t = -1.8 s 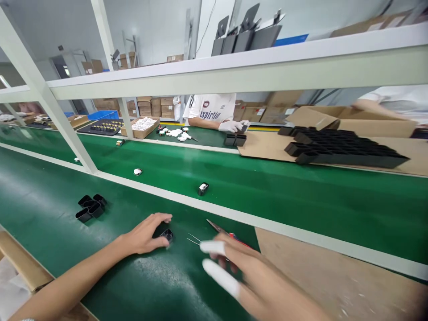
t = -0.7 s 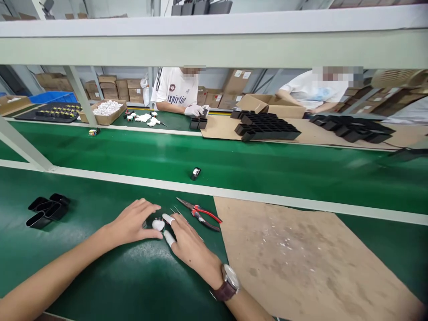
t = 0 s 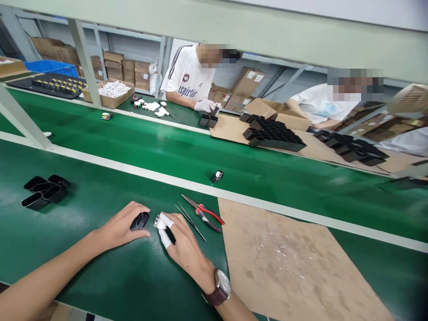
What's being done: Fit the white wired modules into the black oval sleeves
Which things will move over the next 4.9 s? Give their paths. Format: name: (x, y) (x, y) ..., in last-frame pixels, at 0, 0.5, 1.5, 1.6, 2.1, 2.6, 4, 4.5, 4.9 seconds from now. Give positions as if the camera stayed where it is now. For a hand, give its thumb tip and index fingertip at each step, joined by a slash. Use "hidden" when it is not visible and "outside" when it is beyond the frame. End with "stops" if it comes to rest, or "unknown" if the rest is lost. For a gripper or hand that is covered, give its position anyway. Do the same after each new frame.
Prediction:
black oval sleeve: (140, 221) (143, 222) (142, 226) (142, 226) (140, 226) (148, 227) (144, 229) stops
white wired module: (160, 222) (160, 222) (150, 228) (150, 228) (146, 224) (147, 226) stops
metal tweezers: (191, 222) (191, 222) (191, 222) (191, 222) (191, 222) (191, 222) (170, 229) (165, 228) (159, 227)
left hand: (148, 233)/(150, 212) (142, 233)/(149, 205) (141, 231)/(152, 208) (141, 231)/(152, 208) (144, 232)/(151, 205) (141, 235)/(149, 199) (147, 234)/(153, 212) stops
right hand: (164, 231)/(160, 213) (166, 228)/(164, 214) (158, 236)/(149, 217) (158, 236)/(148, 220) (154, 235)/(150, 220) (165, 234)/(161, 219) (181, 237)/(171, 236) (172, 233)/(164, 238) (171, 234)/(166, 244)

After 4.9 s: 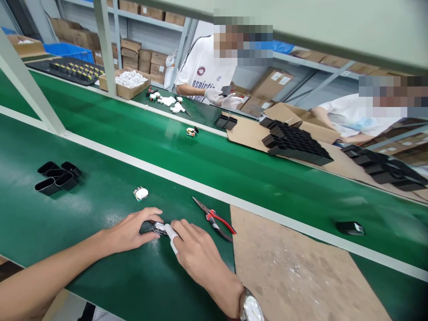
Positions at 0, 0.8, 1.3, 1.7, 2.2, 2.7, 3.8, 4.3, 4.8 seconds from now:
black oval sleeve: (152, 228) (164, 229) (160, 211) (181, 218) (159, 152) (226, 180) stops
white wired module: (160, 227) (166, 227) hidden hidden hidden (228, 178) stops
metal tweezers: (171, 229) (184, 227) (186, 227) (193, 217) (201, 227) stops
black oval sleeve: hidden hidden hidden hidden hidden (71, 178) (156, 205) (157, 203) (156, 207)
left hand: (157, 234)/(162, 212) (157, 235)/(161, 238) (153, 207)/(150, 207) (158, 206)/(154, 203) (146, 151)/(147, 147) (83, 181)/(78, 176) (166, 214)/(167, 190) (169, 213)/(169, 189) (166, 222)/(169, 192)
right hand: (183, 238)/(177, 248) (187, 232)/(178, 222) (188, 230)/(184, 217) (207, 234)/(192, 224) (199, 239)/(188, 234) (184, 249)/(178, 256) unknown

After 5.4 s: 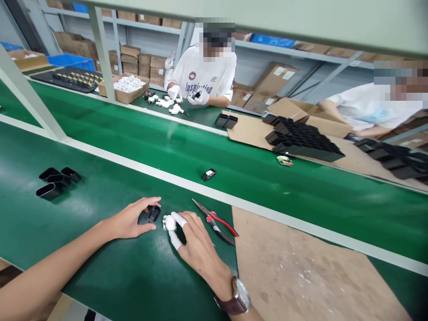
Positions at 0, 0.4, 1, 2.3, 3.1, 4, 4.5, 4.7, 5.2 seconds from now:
metal tweezers: hidden hidden hidden (184, 230) (169, 225) (169, 221) (170, 222) (168, 220) (171, 224)
white wired module: (169, 223) (164, 224) (161, 224) (156, 221) stops
black oval sleeve: (153, 213) (152, 218) (152, 221) stops
right hand: (176, 227)/(171, 214) (172, 232)/(169, 216) (170, 234)/(163, 213) (191, 234)/(182, 224) (184, 239)/(172, 241) (174, 226)/(167, 229) (179, 225)/(173, 231) (175, 224)/(169, 229) (180, 227)/(175, 233)

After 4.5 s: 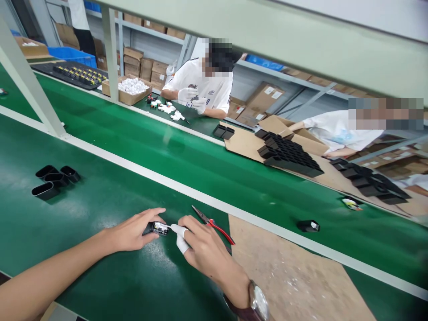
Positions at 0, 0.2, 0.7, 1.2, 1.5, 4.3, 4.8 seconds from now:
left hand: (156, 234)/(166, 210) (156, 234)/(166, 210) (156, 234)/(166, 210) (156, 234)/(166, 210) (156, 239)/(162, 220) unknown
right hand: (183, 232)/(177, 238) (179, 231)/(173, 236) (185, 234)/(179, 240) (183, 236)/(176, 242) (188, 229)/(181, 225) unknown

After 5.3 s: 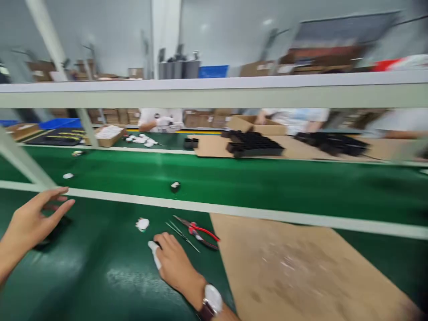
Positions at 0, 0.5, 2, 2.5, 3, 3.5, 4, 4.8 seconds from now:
white wired module: (142, 225) (139, 227) hidden hidden (152, 246) (154, 246) (156, 244) (143, 256)
black oval sleeve: hidden (53, 227) hidden hidden hidden (137, 252) (137, 244) (134, 256)
left hand: (59, 203)/(54, 193) (61, 225)/(58, 221) unknown
right hand: (157, 257)/(151, 251) (138, 232)/(138, 220) unknown

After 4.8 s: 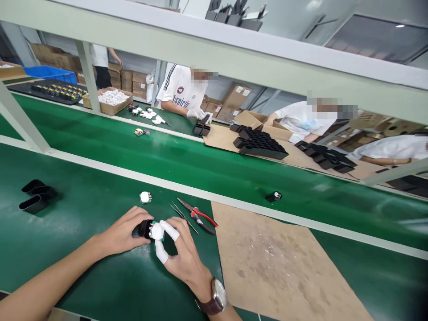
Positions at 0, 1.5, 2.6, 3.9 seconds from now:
metal tweezers: (184, 218) (184, 218) (184, 218) (164, 228)
white wired module: (156, 231) (158, 230) (155, 230) (148, 228)
right hand: (164, 237)/(160, 221) (164, 236)/(161, 215) (161, 239)/(160, 222) (175, 235)/(166, 238)

